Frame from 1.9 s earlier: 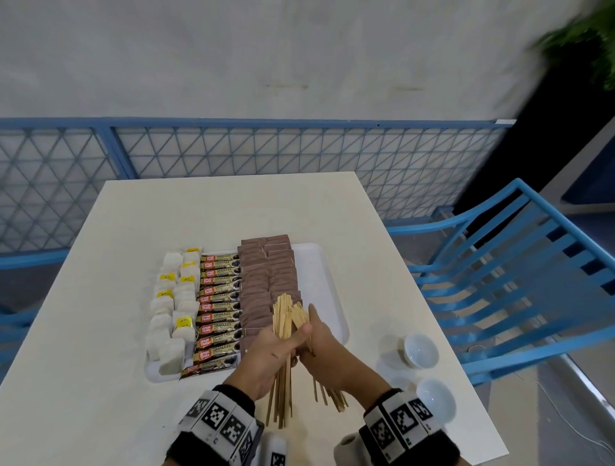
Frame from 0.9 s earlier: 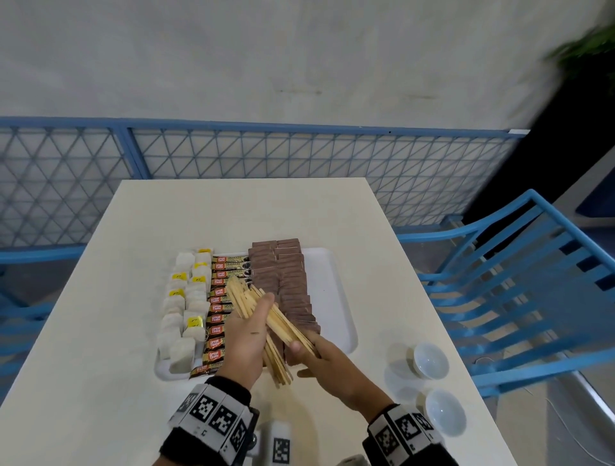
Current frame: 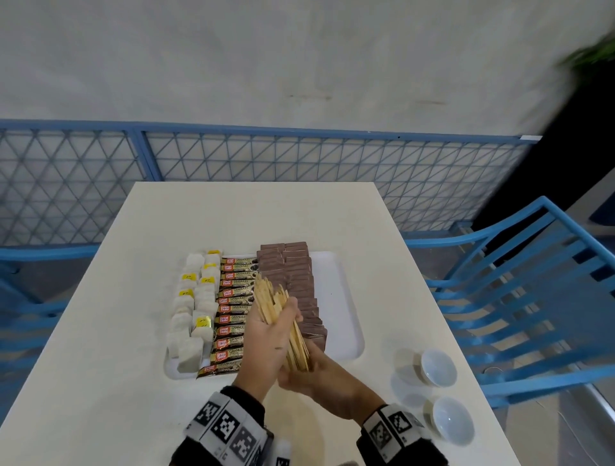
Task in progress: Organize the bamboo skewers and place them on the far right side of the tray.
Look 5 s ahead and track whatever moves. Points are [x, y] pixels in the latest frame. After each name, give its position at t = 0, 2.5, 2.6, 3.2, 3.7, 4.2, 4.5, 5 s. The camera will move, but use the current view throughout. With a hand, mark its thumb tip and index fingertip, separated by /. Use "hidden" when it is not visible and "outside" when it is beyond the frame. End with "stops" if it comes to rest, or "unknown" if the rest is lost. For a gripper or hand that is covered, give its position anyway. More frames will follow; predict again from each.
bundle of bamboo skewers: [283, 325] [303, 350] [297, 365] [313, 360] [340, 309] [335, 303] stops
left hand: [291, 296]/[296, 301] [319, 328]/[316, 308] [289, 312]/[284, 296] [307, 332]/[313, 336] [329, 293]/[338, 299] [325, 288]/[327, 300] [327, 289]/[330, 300] [329, 290]/[337, 293]
right hand: [276, 381]/[275, 346] [276, 365]/[271, 356] [270, 366]/[268, 357] [292, 354]/[286, 351] [328, 303]/[323, 304] [329, 300]/[325, 299] [333, 296]/[326, 300] [346, 294]/[351, 301]

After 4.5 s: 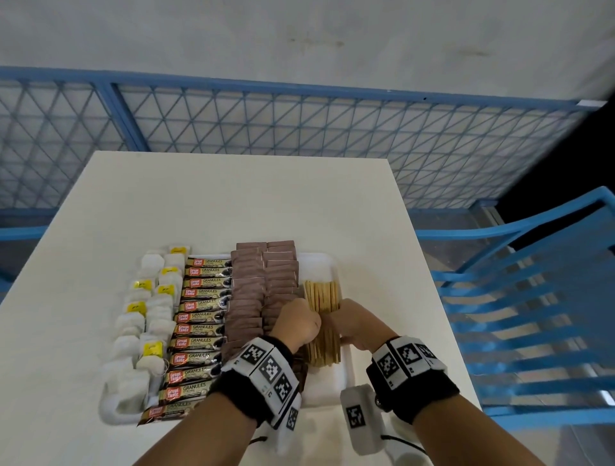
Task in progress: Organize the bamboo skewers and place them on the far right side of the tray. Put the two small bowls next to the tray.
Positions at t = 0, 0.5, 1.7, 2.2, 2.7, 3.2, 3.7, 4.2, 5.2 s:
bundle of bamboo skewers: [324, 323] [324, 322] [325, 322] [303, 299] [273, 252] [261, 227] stops
white tray of sachets: [234, 327] [234, 327] [241, 329] [220, 308] [195, 258] [186, 230] stops
left hand: [313, 311]/[316, 324] [314, 315]/[323, 321] [125, 436]/[130, 406] [116, 403]/[98, 369] [93, 321]/[80, 297] [91, 282]/[77, 263] [98, 298]/[79, 271] [292, 385]/[305, 380] [458, 448]/[453, 386]
right hand: [320, 319]/[312, 322] [337, 319]/[340, 332] [322, 399]/[340, 364] [303, 375]/[323, 335] [272, 308]/[292, 281] [259, 274]/[278, 255] [265, 285]/[281, 268] [373, 429]/[373, 427] outside

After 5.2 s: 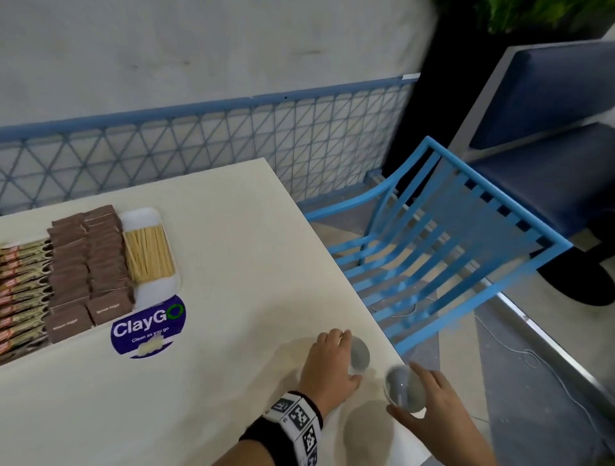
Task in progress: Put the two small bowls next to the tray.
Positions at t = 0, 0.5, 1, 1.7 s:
small white bowl: [354, 355] [224, 283] [188, 252] [190, 249]
small white bowl: [405, 388] [280, 251] [187, 214] [180, 218]
left hand: [362, 366]/[349, 321] [236, 286]/[209, 261] [203, 261]/[165, 230] [200, 260]/[166, 231]
right hand: [379, 409]/[403, 358] [271, 271]/[283, 238] [185, 230]/[193, 200] [176, 234]/[187, 201]

